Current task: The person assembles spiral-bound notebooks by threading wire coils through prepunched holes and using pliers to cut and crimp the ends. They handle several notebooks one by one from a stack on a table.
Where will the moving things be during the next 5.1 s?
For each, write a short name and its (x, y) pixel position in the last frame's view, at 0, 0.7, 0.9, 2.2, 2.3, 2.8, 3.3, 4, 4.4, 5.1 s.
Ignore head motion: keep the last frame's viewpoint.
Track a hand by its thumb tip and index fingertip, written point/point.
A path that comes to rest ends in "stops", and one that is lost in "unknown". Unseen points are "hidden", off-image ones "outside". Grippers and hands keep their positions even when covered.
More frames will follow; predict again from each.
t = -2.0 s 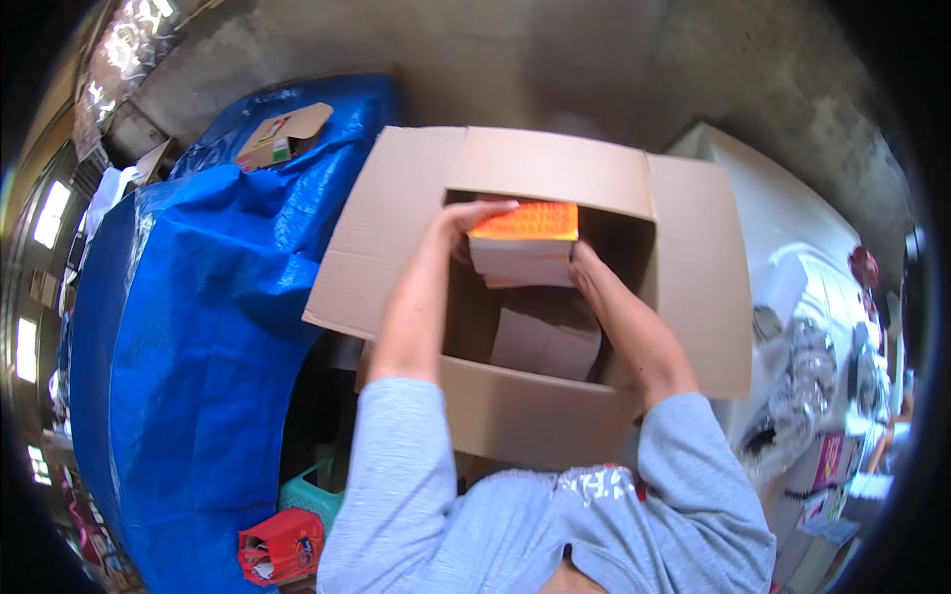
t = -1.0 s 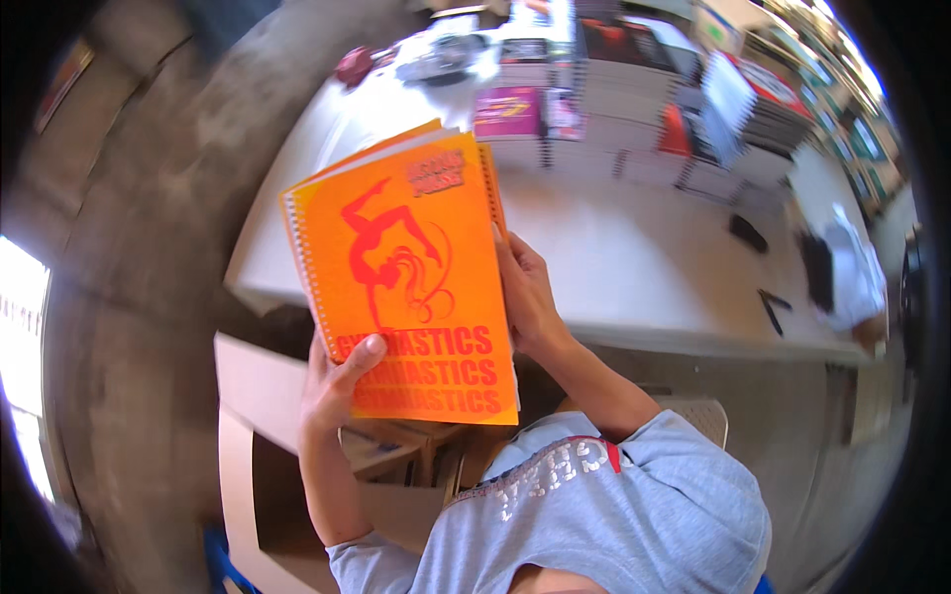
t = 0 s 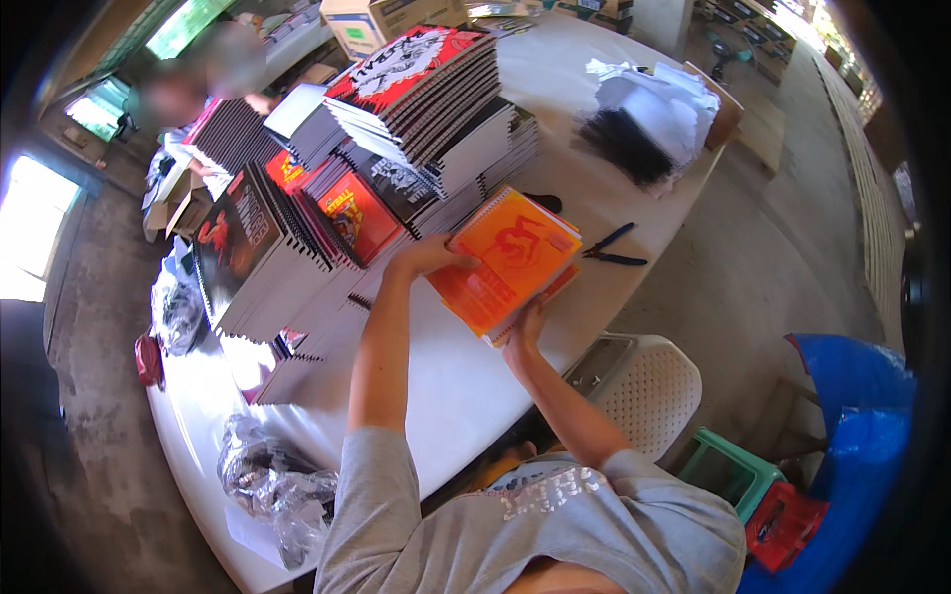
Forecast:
stack of orange unbound notebooks: (505, 263) (501, 255) (508, 253) (492, 242) stops
black spiral wire coil: hidden hidden hidden hidden hidden hidden hidden (592, 85) (613, 302) (644, 248)
left hand: (480, 268)/(473, 252) (473, 246)/(454, 216) (478, 242)/(459, 210) (554, 308)/(549, 283) (567, 298)/(554, 278) (549, 294)/(542, 285) (555, 293)/(546, 287) (565, 280)/(547, 286) (590, 278)/(565, 289) (582, 268)/(561, 270)
right hand: (543, 292)/(528, 283) (515, 342)/(541, 310) (520, 309)/(521, 299) (577, 322)/(569, 313) (577, 315)/(566, 305) (590, 148)/(593, 104) (582, 133)/(567, 97) (603, 91)/(581, 81) (626, 307)/(609, 311) (642, 254)/(627, 244)

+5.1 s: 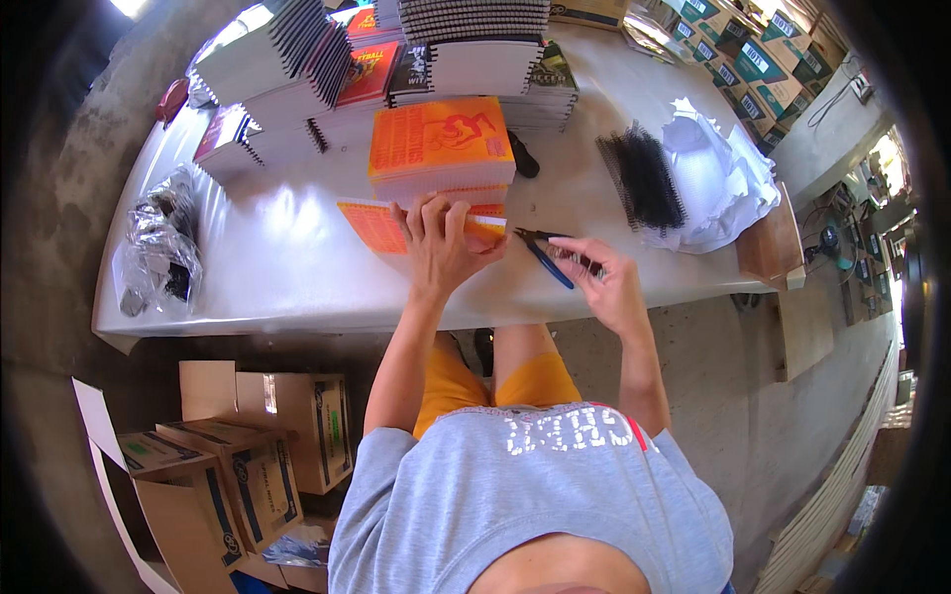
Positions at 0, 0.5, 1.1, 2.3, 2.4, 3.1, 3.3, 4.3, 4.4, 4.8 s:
orange gymnastics notebook: (419, 229) (417, 221) (441, 231) (455, 256) (442, 251) (448, 253) (454, 253) (440, 247) (457, 248) (469, 248)
black spiral wire coil: (572, 258) (545, 213) (556, 232) (586, 288) (573, 312) (578, 279) (586, 300) (595, 312) (569, 248) (555, 253)
black rubber pad: (523, 156) (523, 156) (523, 156) (523, 156) (523, 156) (557, 256) (538, 246) (538, 275) (507, 217) (504, 229)
left hand: (502, 235)/(467, 207) (508, 236)/(481, 207) (527, 246)/(508, 209) (510, 279)/(467, 269) (515, 289)/(475, 273) (527, 266)/(477, 254) (529, 268)/(476, 259) (517, 267)/(468, 224) (507, 258)/(457, 222) (491, 256)/(440, 236)
right hand: (564, 261)/(557, 240) (532, 221)/(523, 202) (549, 239)/(535, 224) (556, 195)/(548, 187) (545, 162)/(547, 150) (579, 235)/(569, 223) (551, 254)/(546, 250) (539, 239)/(515, 228) (540, 232)/(517, 219) (524, 231)/(513, 226)

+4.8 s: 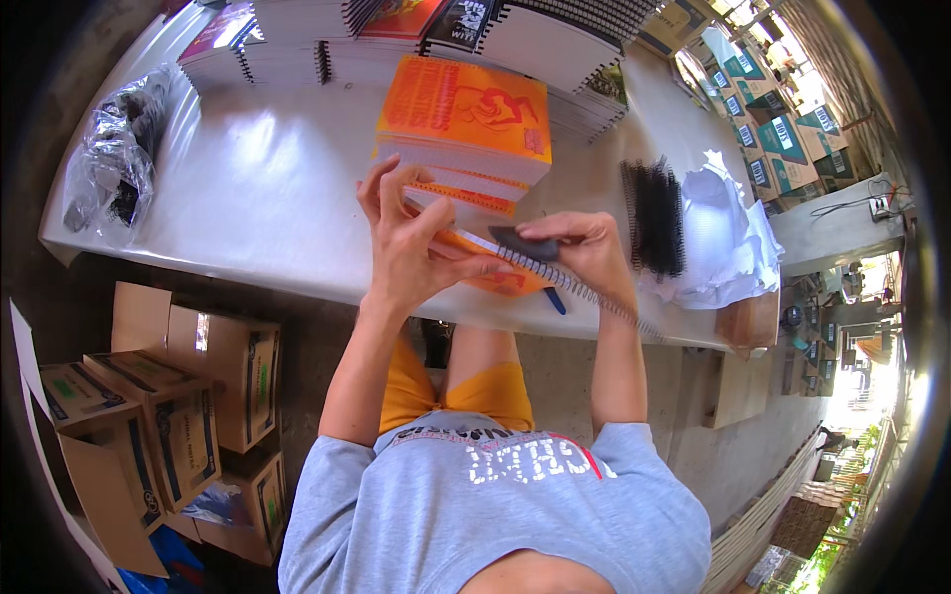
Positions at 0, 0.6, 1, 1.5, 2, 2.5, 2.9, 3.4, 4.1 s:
orange gymnastics notebook: (475, 249) (480, 257) (485, 265) (485, 265) (490, 256) (488, 275) stops
black spiral wire coil: (572, 285) (553, 283) (546, 280) (532, 277) (528, 241) (527, 276) (519, 279) (506, 274) (495, 240)
black rubber pad: (525, 242) (559, 258) (537, 219) (527, 232) (685, 181) (628, 393) (505, 221) (506, 214) (493, 114)
left hand: (498, 265)/(445, 226) (495, 271)/(444, 228) (483, 256)/(436, 205) (472, 252)/(416, 188) (486, 257)/(437, 209) (459, 256)/(420, 205) (457, 249)/(410, 193) (462, 258)/(419, 194) (431, 225)/(427, 197)
right hand: (543, 248)/(532, 239) (540, 237)/(519, 220) (535, 232)/(514, 216) (511, 221)/(491, 200) (659, 213)/(673, 164) (587, 397)/(594, 364) (506, 242)/(486, 224) (485, 220)/(470, 194) (529, 220)/(523, 193)

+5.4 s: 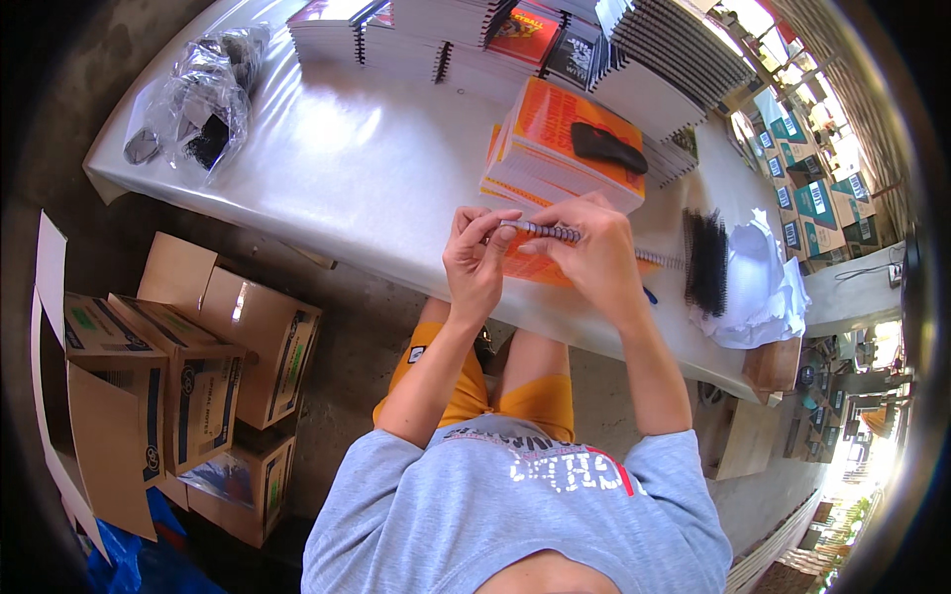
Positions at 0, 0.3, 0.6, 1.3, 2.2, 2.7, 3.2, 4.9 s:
orange gymnastics notebook: (557, 255) (567, 276) (573, 287) (574, 287) (581, 274) (569, 285) (573, 281) (359, 189)
black spiral wire coil: (582, 239) (583, 261) (589, 286) (587, 277) (597, 285) (626, 303) (631, 295) (324, 173)
black rubber pad: (608, 147) (608, 147) (608, 143) (581, 216) (617, 153) stops
blue-handled pliers: (648, 294) (648, 294) (648, 294) hidden (668, 315) (616, 370) (597, 379) (650, 318)
left hand: (513, 229)/(514, 212) (513, 231)/(512, 207) (508, 229)/(514, 221) (506, 223)/(507, 211) (538, 290)/(528, 271) (571, 326)/(591, 309) (568, 328)/(592, 317) (479, 172)/(432, 114)
right hand: (539, 236)/(541, 215) (552, 236)/(541, 212) (629, 160)/(614, 136) (563, 219)/(551, 197) (633, 329)/(658, 296) (601, 392)/(620, 347) (590, 400)/(591, 358) (716, 181)/(724, 187)

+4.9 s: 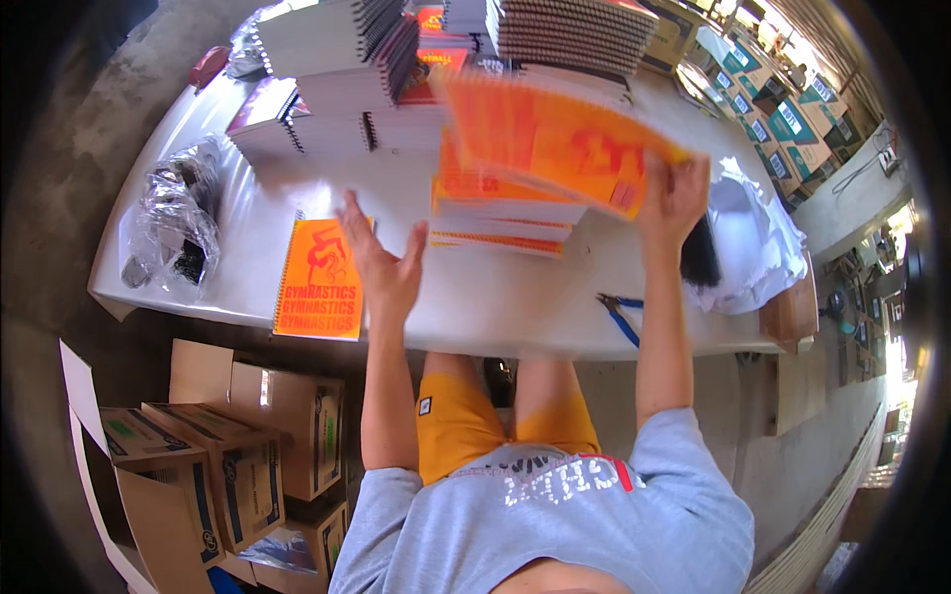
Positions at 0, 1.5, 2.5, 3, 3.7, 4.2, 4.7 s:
orange gymnastics notebook: (562, 141) (510, 286) (505, 288) (505, 287) (515, 293) (500, 290) (505, 288)
black spiral wire coil: hidden (712, 201) (624, 294) (622, 294) (639, 304) (610, 327) (606, 333)
black rubber pad: (539, 165) (539, 165) (539, 165) (539, 165) (539, 165) (539, 168) (495, 141)
left hand: (413, 233)/(352, 196) (551, 294)/(560, 284) (594, 295)/(557, 285) (600, 303)/(558, 290) (577, 310)/(557, 285) (554, 312)/(525, 297) (565, 314)/(530, 288)
right hand: (645, 155)/(656, 158) (708, 197)/(717, 179) (623, 296)/(610, 288) (616, 296)/(603, 285) (621, 309)/(616, 287) (568, 222)/(560, 195) (516, 164)/(527, 141)

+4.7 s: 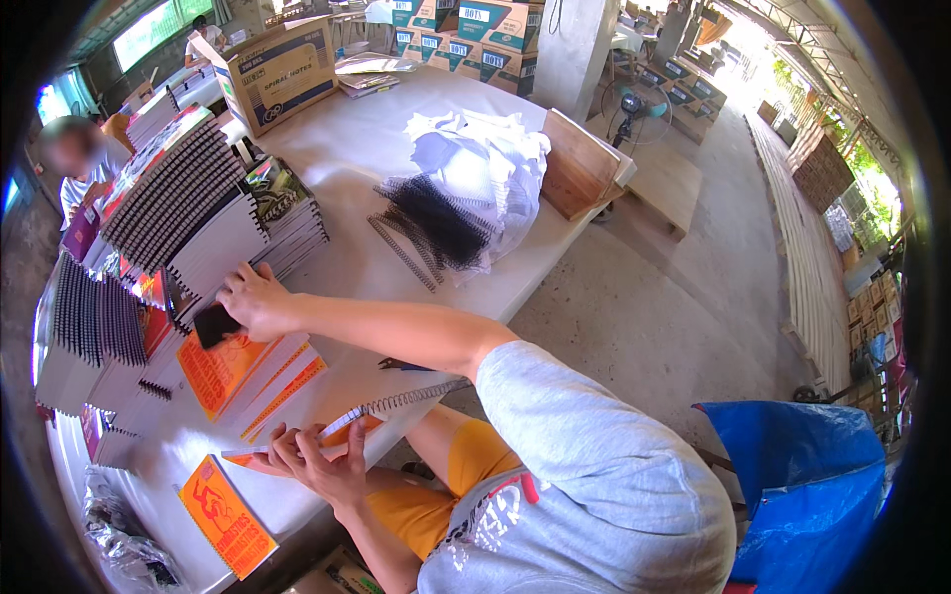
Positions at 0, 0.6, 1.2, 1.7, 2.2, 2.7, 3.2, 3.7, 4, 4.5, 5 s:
orange gymnastics notebook: (297, 450) (296, 457) (307, 446) (308, 447) (305, 440) (321, 439) (323, 433) (322, 428) (335, 424) stops
black spiral wire coil: (404, 398) (406, 413) (471, 395) (376, 397) (395, 393) (369, 394) (367, 396) (371, 407) (358, 396) (354, 406) (337, 412)
black rubber pad: (218, 322) (350, 418) (396, 434) (352, 380) (349, 373) (335, 363) (371, 340) (353, 376) (308, 372) (300, 377) (255, 348)
left hand: (357, 420)/(315, 430) (350, 434)/(325, 450) (369, 426)/(322, 423) (359, 418)/(285, 419) (342, 426)/(295, 446) (344, 427)/(298, 443) (332, 426)/(284, 439) (326, 426)/(269, 428) (326, 423)/(268, 429) (322, 431)/(250, 429) (306, 426)/(251, 428)
right hand: (240, 330)/(232, 304) (371, 413)/(336, 428) (377, 403)/(349, 412) (369, 379)/(339, 393) (357, 365)/(334, 379) (353, 382)/(329, 383) (324, 380)/(308, 391) (324, 381)/(303, 388) (311, 375)/(288, 383) (297, 408)/(273, 422) (267, 348)/(241, 352)

